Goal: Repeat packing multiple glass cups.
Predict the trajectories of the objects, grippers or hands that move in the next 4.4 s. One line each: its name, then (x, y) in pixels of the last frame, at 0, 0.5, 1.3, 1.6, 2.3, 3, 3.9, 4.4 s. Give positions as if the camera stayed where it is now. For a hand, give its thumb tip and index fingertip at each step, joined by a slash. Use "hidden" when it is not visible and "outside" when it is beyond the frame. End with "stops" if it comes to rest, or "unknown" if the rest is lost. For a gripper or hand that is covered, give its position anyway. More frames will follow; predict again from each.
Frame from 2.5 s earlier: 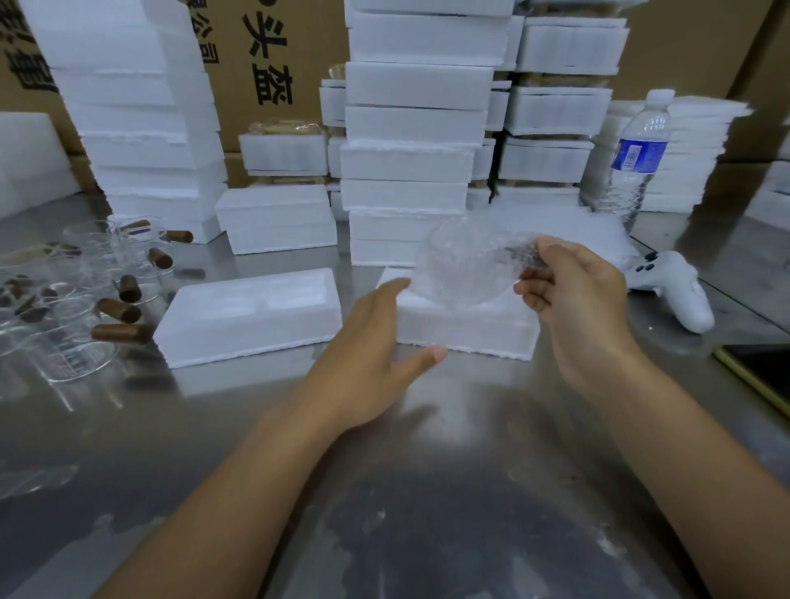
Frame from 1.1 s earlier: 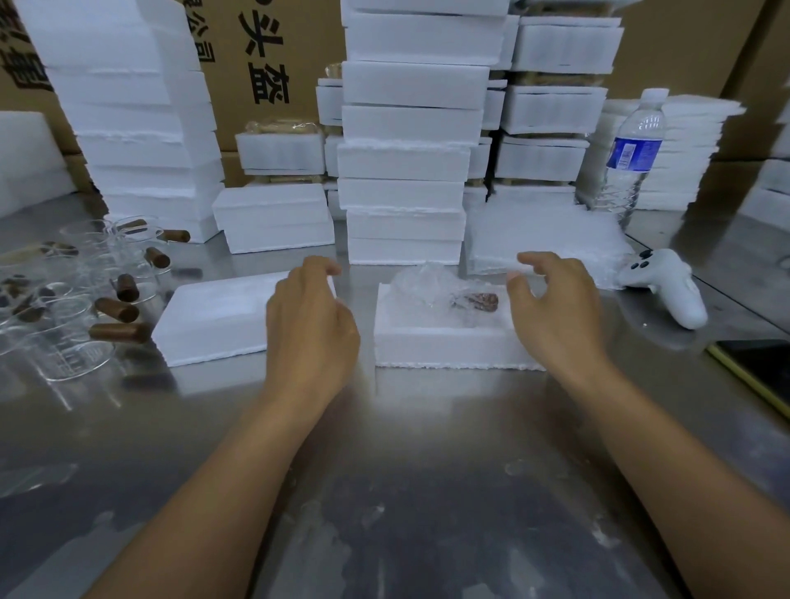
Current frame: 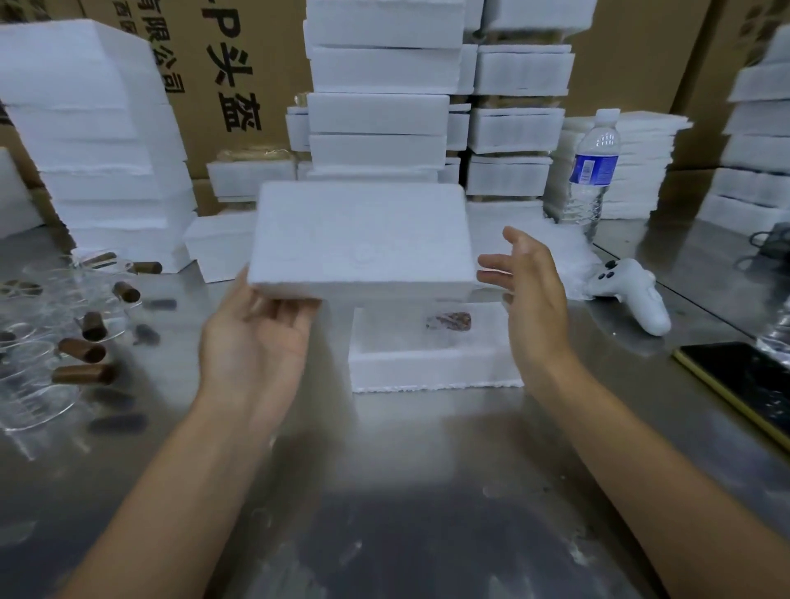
white foam box base: (434, 358) (434, 358) (434, 358) (434, 358) (384, 353) (363, 306) (372, 312) (372, 312)
white foam box lid: (364, 237) (431, 290) (428, 311) (425, 311) (382, 299) (365, 262) (377, 252) (377, 252)
white foam box lid: (225, 232) (225, 232) (225, 232) (225, 232) (225, 232) (225, 232) (225, 232) (257, 218)
white foam box base: (227, 264) (227, 264) (227, 264) (227, 264) (227, 264) (227, 264) (227, 264) (269, 246)
left hand: (274, 272)/(280, 242) (332, 291)/(351, 258) (351, 304)/(354, 278) (386, 327)/(352, 276) (353, 339)/(288, 276) (327, 340)/(295, 311) (215, 225)/(177, 267) (246, 217)/(237, 245)
right hand: (513, 240)/(497, 228) (506, 265)/(505, 261) (497, 283)/(502, 290) (484, 282)/(487, 285) (402, 331)/(407, 284) (395, 282)/(394, 246) (372, 303)/(362, 292) (375, 294)/(368, 268)

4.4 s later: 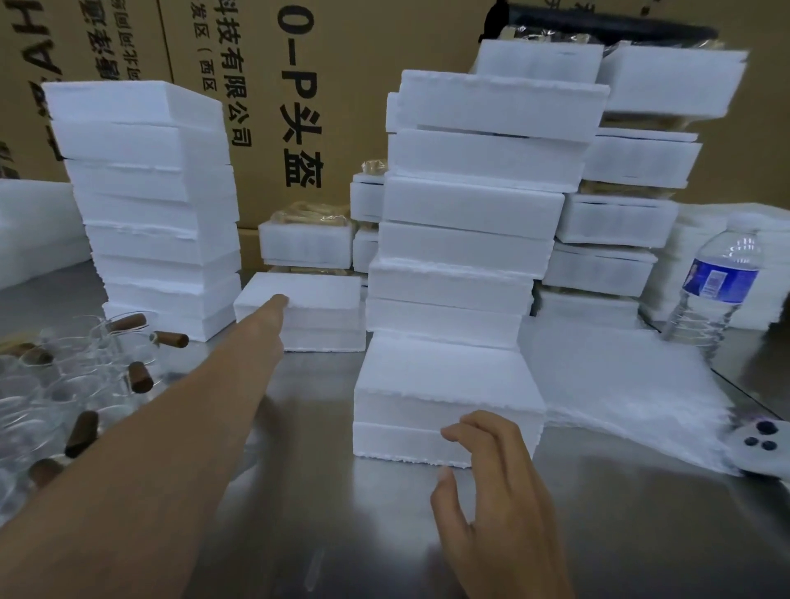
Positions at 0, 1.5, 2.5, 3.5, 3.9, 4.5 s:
white foam box lid: (302, 299) (285, 307) (359, 403) (447, 571) (424, 541) (221, 481)
white foam box base: (311, 336) (300, 341) (421, 505) (475, 578) (487, 563) (498, 521)
left hand: (291, 291)/(276, 318) (270, 287)/(259, 317) (283, 412)/(280, 379) (385, 519)/(396, 477) (432, 574)/(408, 469) (226, 449)/(170, 463)
right hand: (448, 462)/(442, 423) (450, 469)/(437, 438) (489, 481)/(486, 455) (563, 458)/(548, 442) (560, 472)/(548, 463) (590, 488)/(575, 483)

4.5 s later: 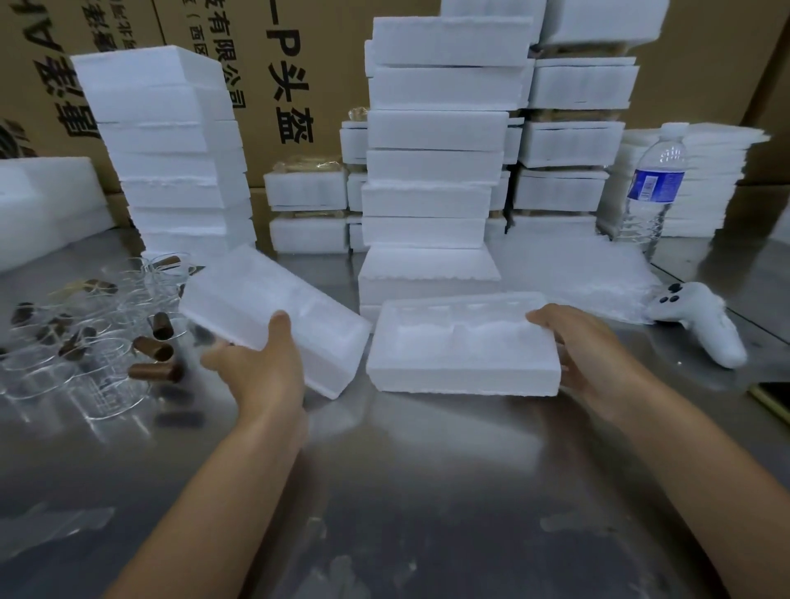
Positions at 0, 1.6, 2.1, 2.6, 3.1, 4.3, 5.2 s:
white foam box lid: (274, 320) (294, 345) stops
clear glass cup with wooden handle: (106, 380) (66, 378) (73, 374) (313, 201) (354, 297) (358, 286) (311, 277)
clear bubble wrap sheet: hidden hidden hidden hidden hidden (568, 264) (462, 213)
right hand: (524, 315)/(517, 316) (150, 370)/(166, 345) (157, 339)/(165, 345) (407, 221)/(387, 235) (451, 294)/(436, 303) (547, 295)/(543, 286) (479, 305)/(469, 310)

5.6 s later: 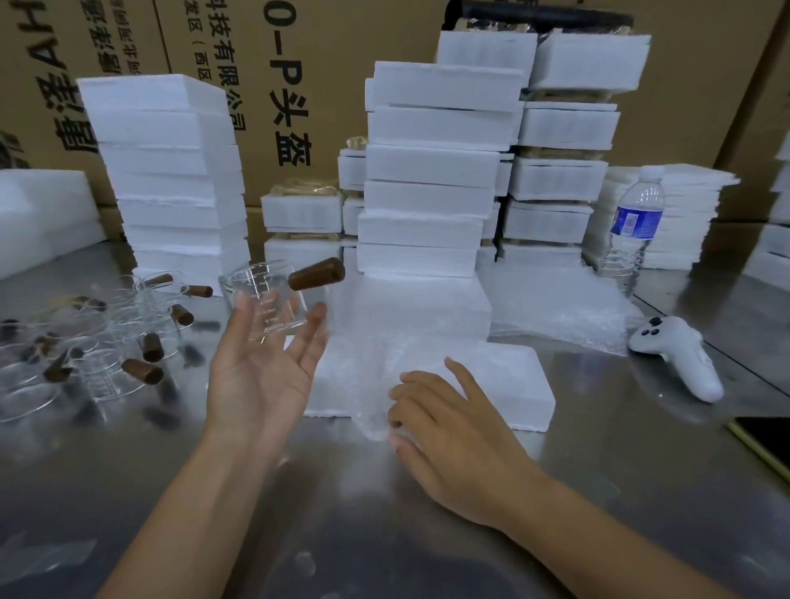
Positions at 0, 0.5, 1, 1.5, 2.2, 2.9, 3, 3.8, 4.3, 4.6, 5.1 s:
clear glass cup with wooden handle: (262, 300) (311, 312) (394, 345) (500, 288) (495, 279) (526, 267) (527, 267) (483, 287) (474, 307) (453, 327) (450, 328)
clear bubble wrap sheet: (389, 352) (408, 381) (408, 381) (408, 381) (418, 348) (429, 352) (431, 363) (418, 376) (417, 376) (406, 368) (459, 355)
left hand: (247, 289)/(284, 285) (313, 303)/(331, 287) (418, 365)/(390, 304) (442, 354)/(442, 342) (411, 327)/(391, 276) (410, 283)/(400, 280) (405, 283)/(396, 282) (389, 296)/(391, 298) (381, 291)/(382, 294) (368, 282)/(372, 283) (437, 290)/(438, 283)
right hand: (395, 439)/(395, 428) (404, 388)/(428, 315) (436, 368)/(423, 355) (538, 315)/(531, 298) (521, 312)/(522, 297) (551, 303)/(551, 287) (550, 300)/(551, 284) (512, 318)/(507, 315) (518, 320)/(505, 303) (496, 336)/(481, 322) (486, 342)/(482, 345)

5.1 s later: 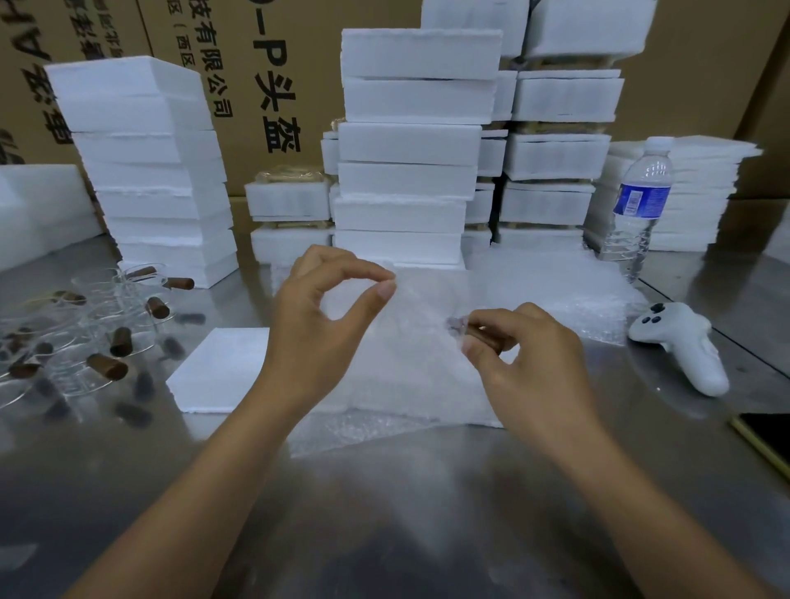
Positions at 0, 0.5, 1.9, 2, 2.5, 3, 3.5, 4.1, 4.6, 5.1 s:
clear glass cup with wooden handle: (417, 319) (412, 314) (397, 313) (381, 303) (324, 298) (383, 332) (378, 334) (377, 323) (395, 341) (412, 353)
clear bubble wrap sheet: (385, 352) (400, 332) (459, 349) (449, 337) (384, 293) (449, 318) (441, 301) (408, 281) (416, 300) (430, 300)
left hand: (394, 278)/(393, 270) (432, 305)/(416, 266) (418, 336)/(413, 304) (394, 323)/(407, 295) (334, 286)/(367, 285) (390, 342)/(409, 297) (381, 312)/(394, 289) (391, 312)/(361, 265) (431, 351)/(411, 313) (452, 387)/(430, 326)
right hand: (457, 334)/(450, 337) (432, 334)/(433, 363) unknown

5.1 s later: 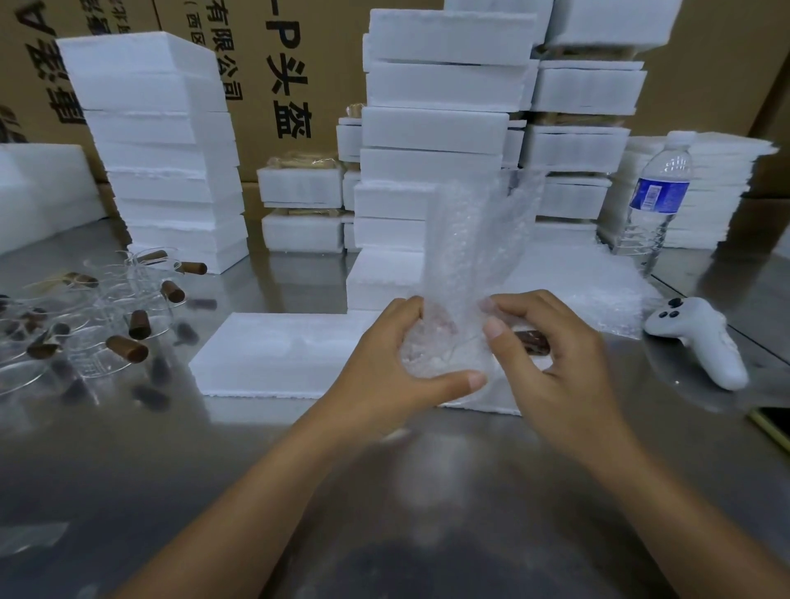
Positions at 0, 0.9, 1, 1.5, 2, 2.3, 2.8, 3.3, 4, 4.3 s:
clear glass cup with wooden handle: (447, 340) (446, 342) (448, 345) (449, 348) (459, 348) (474, 368) (429, 329) (432, 333) (456, 310) (440, 326)
clear bubble wrap sheet: (467, 287) (466, 317) (467, 326) (453, 337) (460, 340) (482, 362) (436, 325) (439, 327) (460, 308) (444, 323)
left hand: (487, 374)/(463, 313) (500, 381)/(470, 274) (506, 375)/(487, 289) (492, 383)/(466, 305) (504, 397)/(468, 284) (507, 402)/(490, 336) (470, 360)/(438, 324) (466, 367)/(445, 346) (437, 357)/(420, 293) (435, 367)/(423, 296)
right hand: (485, 316)/(475, 304) (474, 338)/(459, 358) (474, 335)/(456, 354) (449, 366)/(479, 293) (469, 322)/(476, 336) (455, 358)/(474, 324) (483, 302)/(490, 285) (499, 304)/(484, 307) (529, 298)/(528, 300) (503, 308)/(504, 313)

